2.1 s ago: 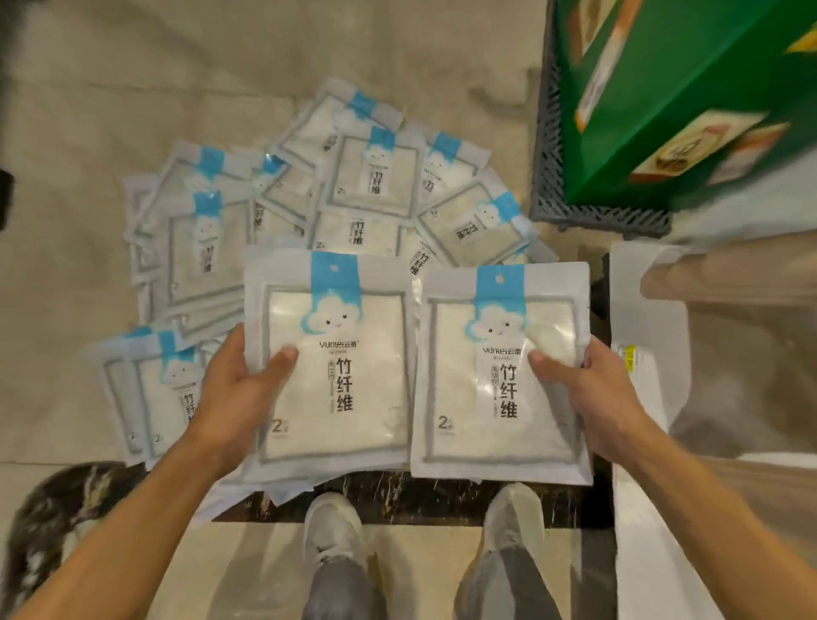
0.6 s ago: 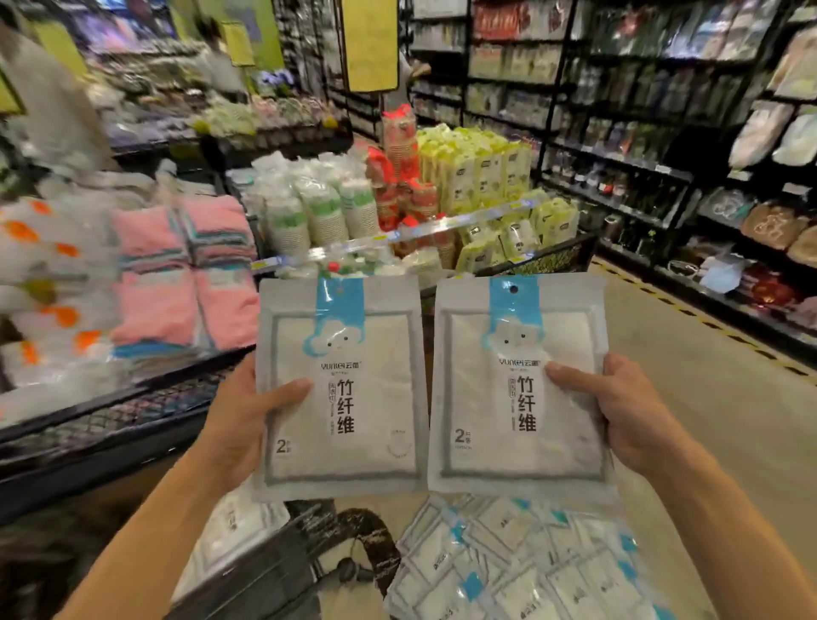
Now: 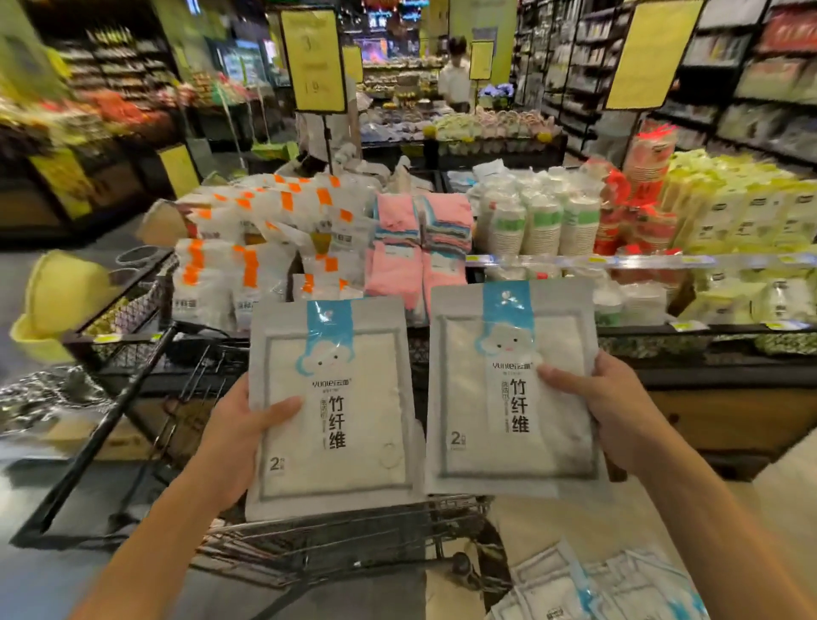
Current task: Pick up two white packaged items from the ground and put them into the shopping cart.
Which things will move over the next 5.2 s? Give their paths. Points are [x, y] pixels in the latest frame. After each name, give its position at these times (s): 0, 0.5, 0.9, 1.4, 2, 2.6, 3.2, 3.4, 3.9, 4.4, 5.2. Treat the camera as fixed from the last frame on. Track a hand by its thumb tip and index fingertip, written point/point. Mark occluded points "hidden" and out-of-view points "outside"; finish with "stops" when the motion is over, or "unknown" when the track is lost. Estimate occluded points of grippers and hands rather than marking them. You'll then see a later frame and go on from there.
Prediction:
white cloth packet with blue tab: [332, 408] [224, 420] [265, 412] [299, 424] [326, 457] [332, 469] stops
white cloth packet with blue tab: [514, 389] [380, 385] [384, 380] [392, 406] [389, 449] [390, 458] [388, 457] [388, 457] [388, 457] [388, 457] hidden
left hand: [306, 412]/[294, 372] [203, 420]/[198, 402] [247, 418]/[240, 404] [286, 427]/[277, 419] [318, 457]/[313, 451] [325, 468]/[312, 457] [314, 411]/[305, 400] [308, 378]/[299, 367] [307, 306]/[299, 293] [366, 334]/[373, 313] [644, 534]/[664, 491]
right hand: [540, 367]/[542, 351] [404, 371]/[412, 362] [405, 371]/[409, 364] [399, 398]/[409, 398] [399, 446]/[403, 445] [394, 456]/[420, 444] [387, 399]/[402, 386] [382, 374]/[397, 359] [382, 309]/[406, 298] [442, 355]/[489, 341] outside

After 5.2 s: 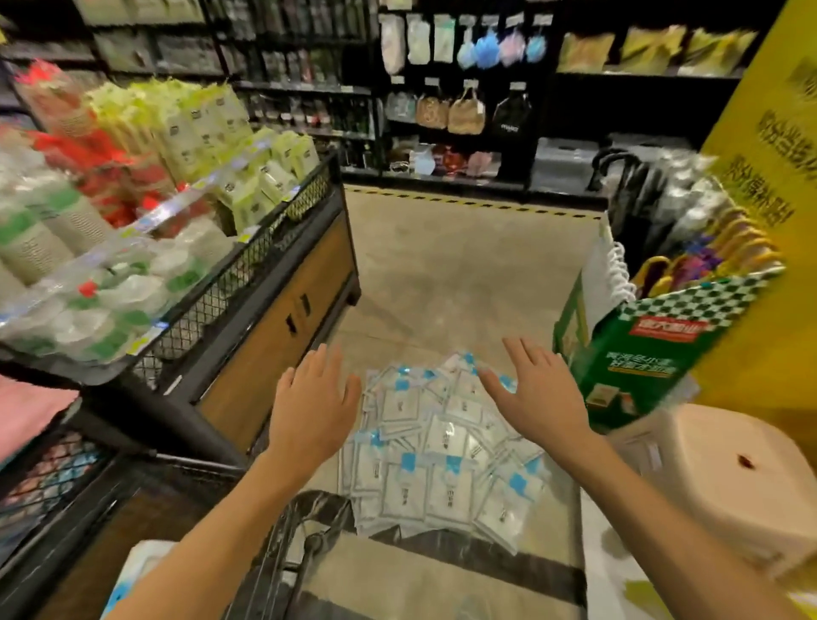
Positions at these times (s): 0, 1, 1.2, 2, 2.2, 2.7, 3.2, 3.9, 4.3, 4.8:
white cloth packet with blue tab: [405, 488] [405, 488] [405, 488] [405, 488] [405, 484] [403, 473] [399, 427] [302, 296] [165, 275] [6, 401]
white cloth packet with blue tab: [449, 492] [449, 492] [449, 492] [449, 492] [454, 486] [456, 480] [459, 432] [403, 284] [305, 248] [203, 291]
left hand: [355, 372]/[339, 338] [395, 393]/[386, 381] [396, 423]/[385, 412] [394, 487]/[378, 467] [393, 486]/[383, 469] [390, 477]/[390, 471] [386, 428]/[384, 421] [282, 301]/[279, 292] [142, 278]/[136, 284] outside
right hand: [482, 367]/[507, 336] [495, 413]/[516, 401] [482, 440]/[502, 429] [452, 492]/[482, 484] [455, 493]/[481, 485] [465, 486]/[471, 479] [472, 430]/[474, 422] [419, 277]/[420, 269] [324, 237]/[325, 231] [212, 267]/[206, 261]

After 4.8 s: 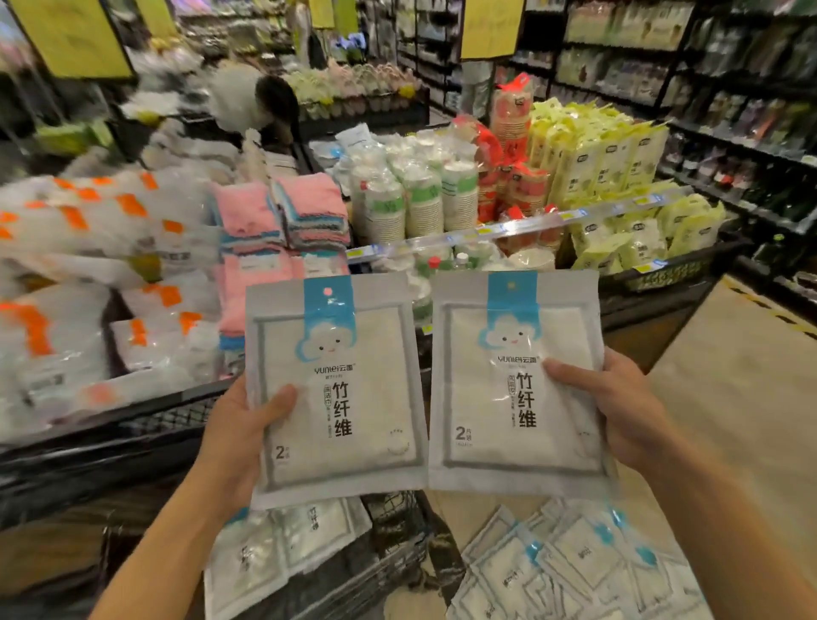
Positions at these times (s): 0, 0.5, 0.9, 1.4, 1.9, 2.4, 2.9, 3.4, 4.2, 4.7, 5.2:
white cloth packet with blue tab: [334, 391] [97, 569] [44, 560] [130, 530] [207, 534] [221, 537] [210, 536] [210, 536] [210, 536] hidden hidden
white cloth packet with blue tab: [520, 384] [357, 441] [286, 466] [293, 483] [309, 503] [314, 510] stops
left hand: [304, 385]/[294, 365] [87, 560]/[88, 533] [59, 575]/[59, 556] [142, 557]/[138, 545] [202, 563]/[198, 559] [214, 565]/[202, 545] [211, 542]/[196, 531] [148, 458]/[129, 442] [135, 357]/[142, 331] [301, 404]/[317, 358] [565, 528]/[563, 458]
right hand: [546, 365]/[542, 348] [376, 416]/[374, 396] [298, 444]/[304, 427] [299, 467]/[308, 455] [314, 491]/[316, 485] [318, 498]/[335, 480] [298, 491]/[314, 460] [255, 412]/[274, 380] [270, 344]/[316, 307] [437, 459]/[511, 424] outside

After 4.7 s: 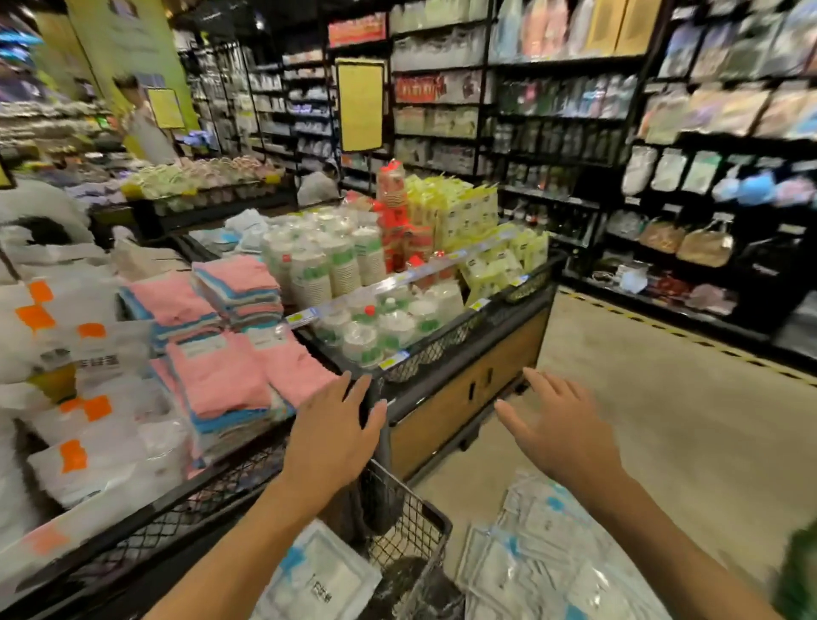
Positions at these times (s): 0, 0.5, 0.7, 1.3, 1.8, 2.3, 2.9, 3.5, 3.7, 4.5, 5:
white cloth packet with blue tab: hidden hidden hidden outside outside outside outside outside outside [538, 500] [497, 400]
white cloth packet with blue tab: hidden outside outside outside outside outside outside outside outside [631, 528] [615, 408]
left hand: [386, 398]/[367, 374] [576, 419]/[554, 386] [614, 447]/[589, 415] [599, 494]/[581, 469] [556, 546]/[541, 528] [522, 612]/[514, 591] outside/[509, 608] outside [513, 619]/[509, 605] [532, 501]/[515, 491] [488, 407]/[469, 394]
right hand: [496, 399]/[522, 370] [719, 459]/[750, 434] [779, 498]/[810, 476] [776, 572]/outside [674, 601]/[702, 598] outside outside outside outside [643, 517]/[641, 516] [626, 392]/[620, 397]

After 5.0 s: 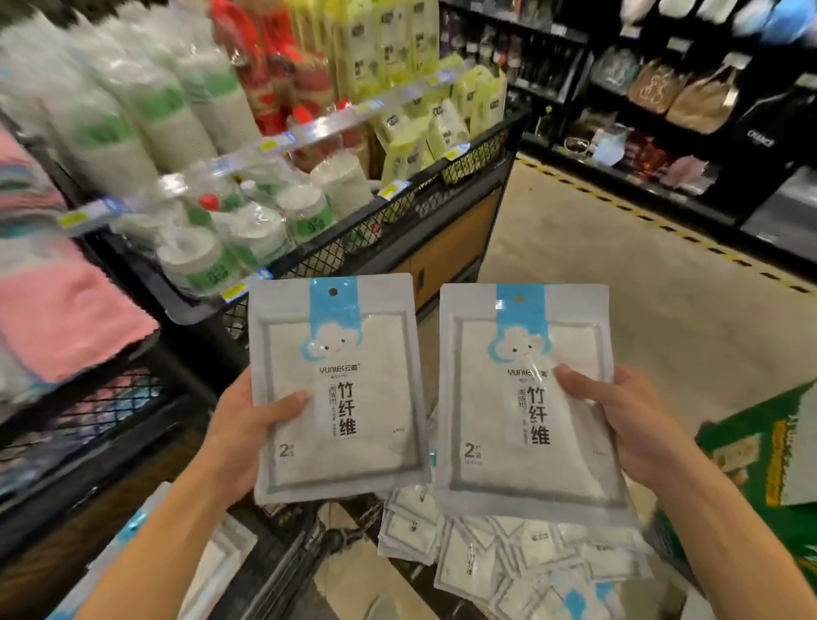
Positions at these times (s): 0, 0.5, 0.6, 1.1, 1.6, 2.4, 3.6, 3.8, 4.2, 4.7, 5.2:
white cloth packet with blue tab: [337, 387] [17, 617] outside outside outside outside outside outside outside hidden hidden
white cloth packet with blue tab: [530, 401] [401, 420] [342, 451] outside outside [151, 568] [143, 581] [143, 581] [143, 581] [143, 581] hidden
left hand: [318, 402]/[305, 364] outside outside outside outside outside outside outside outside outside outside/[389, 510]
right hand: [554, 373]/[546, 368] [423, 358]/[411, 339] [363, 377]/[356, 357] outside outside/[36, 562] [158, 544]/[165, 533] outside/[13, 495] outside outside [65, 600]/[190, 473] outside

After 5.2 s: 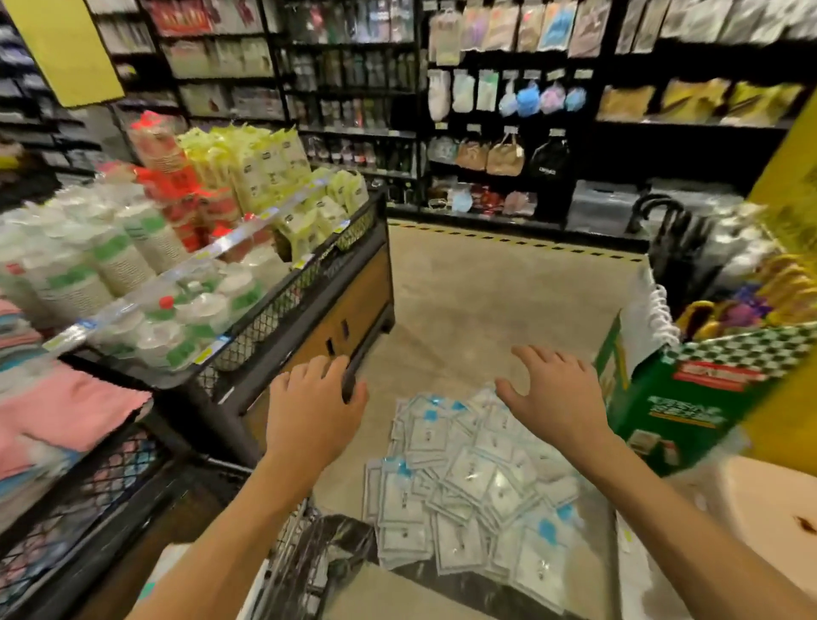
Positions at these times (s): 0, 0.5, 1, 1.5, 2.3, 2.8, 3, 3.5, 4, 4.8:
white cloth packet with blue tab: [470, 473] [470, 473] [470, 473] [470, 473] [470, 473] [473, 474] [473, 473] [469, 471] [455, 407] [323, 286]
white cloth packet with blue tab: [503, 493] [503, 493] [503, 493] [503, 493] [503, 493] [507, 497] [511, 497] [521, 501] [525, 415] [435, 267]
left hand: [363, 377]/[343, 359] [537, 389]/[514, 372] [545, 377]/[531, 360] [486, 394]/[472, 394] [461, 464]/[449, 460] [465, 469]/[450, 462] [465, 470]/[451, 467] [460, 476]/[459, 469] [451, 412]/[439, 412] [317, 305]/[296, 298]
right hand: [496, 381]/[514, 352] [680, 421]/[702, 404] [699, 427]/[723, 423] [591, 426]/[610, 426] [520, 492]/[537, 495] [511, 497]/[541, 510] [520, 495]/[536, 508] [531, 500]/[533, 495] [540, 416]/[537, 412] [452, 255]/[445, 252]

